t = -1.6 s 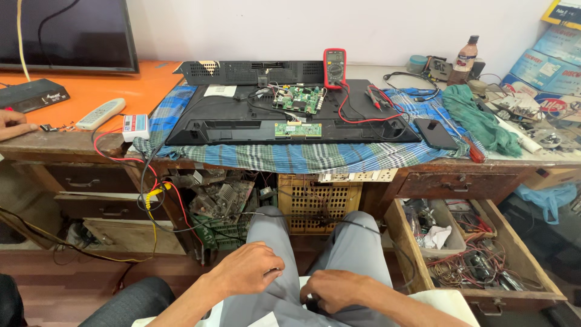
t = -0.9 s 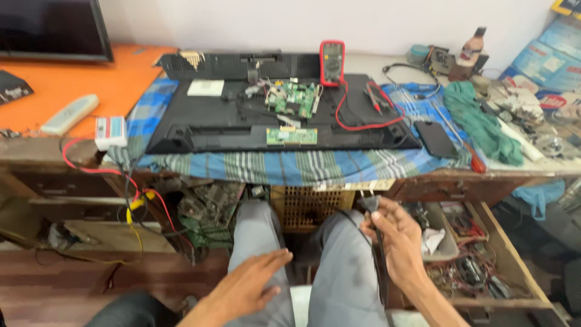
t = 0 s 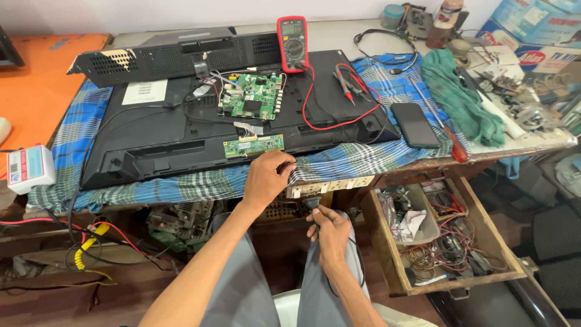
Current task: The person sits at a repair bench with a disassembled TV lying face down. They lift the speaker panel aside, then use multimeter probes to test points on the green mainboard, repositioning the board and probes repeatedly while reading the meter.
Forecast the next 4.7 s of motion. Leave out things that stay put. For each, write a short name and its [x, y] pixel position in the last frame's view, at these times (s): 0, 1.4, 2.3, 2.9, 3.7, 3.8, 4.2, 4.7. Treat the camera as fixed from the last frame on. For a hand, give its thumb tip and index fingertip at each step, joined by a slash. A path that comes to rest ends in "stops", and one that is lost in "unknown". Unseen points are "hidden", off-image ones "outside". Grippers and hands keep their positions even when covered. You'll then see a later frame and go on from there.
left hand: [294, 165]/[291, 160] [293, 173]/[289, 168] [293, 170]/[290, 166] [293, 177]/[291, 167] [290, 182]/[288, 176] [284, 183]/[281, 177] [221, 151]/[211, 132] [222, 149]/[198, 125]
right hand: [316, 211]/[314, 205] [317, 217]/[313, 215] [316, 210]/[313, 206] [300, 203]/[315, 211] [306, 208]/[318, 218] [310, 205]/[326, 215] [303, 129]/[319, 147] [298, 116]/[309, 134]

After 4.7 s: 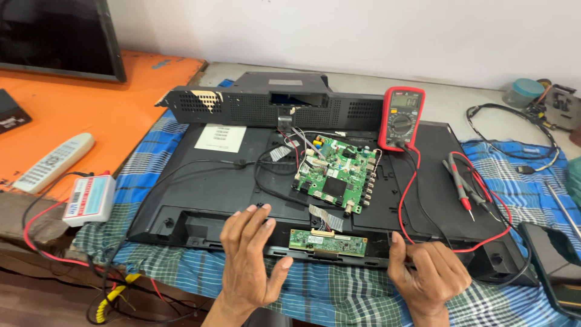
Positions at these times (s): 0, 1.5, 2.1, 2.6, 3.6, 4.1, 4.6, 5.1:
left hand: [290, 258]/[270, 223] [294, 261]/[273, 224] [295, 261]/[275, 223] [277, 133]/[281, 113] [282, 110]/[284, 107] stops
right hand: [399, 231]/[410, 263] [403, 236]/[416, 271] [403, 235]/[415, 271] [401, 231]/[413, 262] [408, 226]/[415, 256] [409, 227]/[416, 258] stops

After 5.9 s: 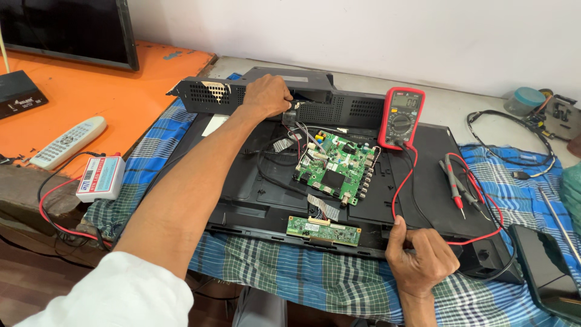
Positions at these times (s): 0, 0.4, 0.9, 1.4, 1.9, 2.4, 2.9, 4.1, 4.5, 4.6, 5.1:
black TV speaker panel: [290, 101] [290, 102] [296, 87] [298, 64] [299, 59] [295, 39] [298, 43] [306, 72] [312, 98] [306, 96] [292, 104]
left hand: [285, 105]/[290, 99] [287, 106]/[291, 96] [293, 89]/[296, 84] [297, 61]/[297, 57] [297, 54]/[299, 52] [296, 31]/[298, 33] [300, 33]/[302, 33] [305, 54]/[303, 56] [310, 87]/[308, 89] [306, 87]/[302, 89] [292, 104]/[294, 101]

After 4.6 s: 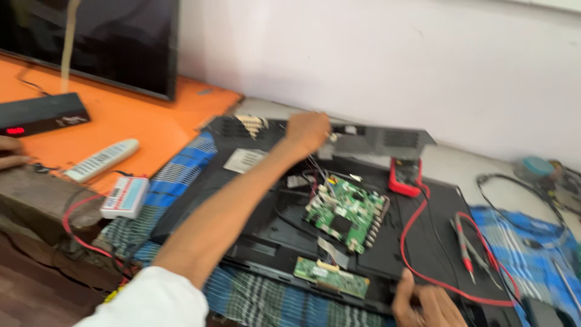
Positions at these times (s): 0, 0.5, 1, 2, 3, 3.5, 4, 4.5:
black TV speaker panel: [321, 138] [306, 144] [305, 148] stops
red digital multimeter: [406, 176] [406, 176] [406, 176] [403, 175] [416, 170] [400, 168] stops
left hand: [322, 131]/[318, 132] [307, 144]/[310, 141] [303, 148]/[309, 140] [290, 268]/[306, 258] [288, 264]/[302, 253] [286, 264]/[300, 252] [288, 265]/[300, 260] outside
right hand: [411, 272]/[413, 293] [410, 270]/[411, 301] [408, 273]/[411, 301] [386, 179]/[429, 169] [400, 192]/[452, 173] [385, 189]/[424, 174] [443, 201]/[464, 185] [449, 236]/[468, 231]

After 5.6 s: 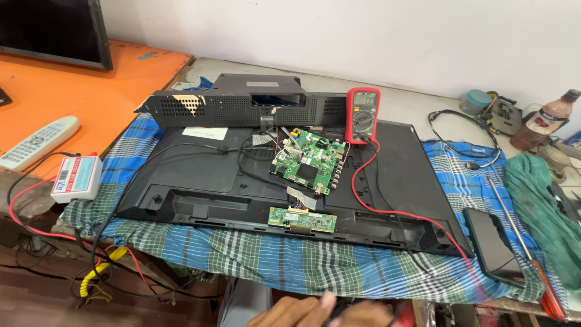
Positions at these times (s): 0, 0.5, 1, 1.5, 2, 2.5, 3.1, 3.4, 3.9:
red multimeter probe: hidden hidden [436, 182] [334, 133] [358, 133] [380, 129] [389, 154] [383, 156] [376, 160]
black multimeter probe: hidden hidden [196, 301] [269, 298] [204, 201] [262, 86] [251, 130] [267, 133] [281, 141]
left hand: [317, 323]/[320, 302] [256, 313]/[260, 297] [191, 305]/[208, 277] [261, 301]/[266, 291] [208, 201]/[213, 187] [263, 85]/[271, 83] [263, 120]/[264, 127] [277, 123]/[276, 131] [289, 133]/[286, 143]
right hand: outside/[334, 320] outside/[355, 318] [434, 192]/[434, 179] [335, 138]/[333, 129] [360, 136]/[358, 123] [384, 132]/[388, 131] [401, 150]/[401, 153] [392, 152]/[392, 155] [384, 154]/[383, 156]

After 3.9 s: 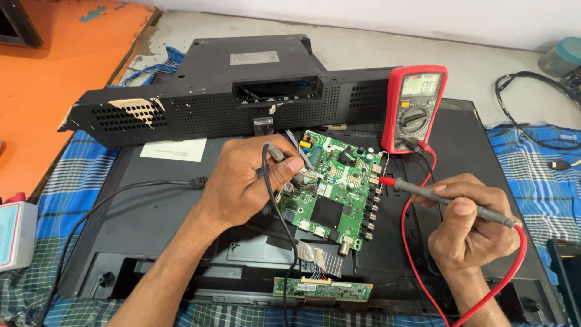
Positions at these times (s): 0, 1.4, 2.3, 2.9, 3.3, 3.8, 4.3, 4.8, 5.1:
red multimeter probe: [442, 199] [419, 201] [414, 181] [408, 194] [399, 195] [392, 193] stops
black multimeter probe: [286, 164] [281, 188] [284, 195] stops
left hand: [298, 160]/[293, 168] [294, 192]/[291, 198] [298, 201]/[289, 204] stops
right hand: [463, 198]/[451, 187] [436, 197]/[428, 190] [403, 180]/[402, 168] [395, 186]/[395, 184] [384, 187]/[385, 184] [375, 187]/[377, 184] stops

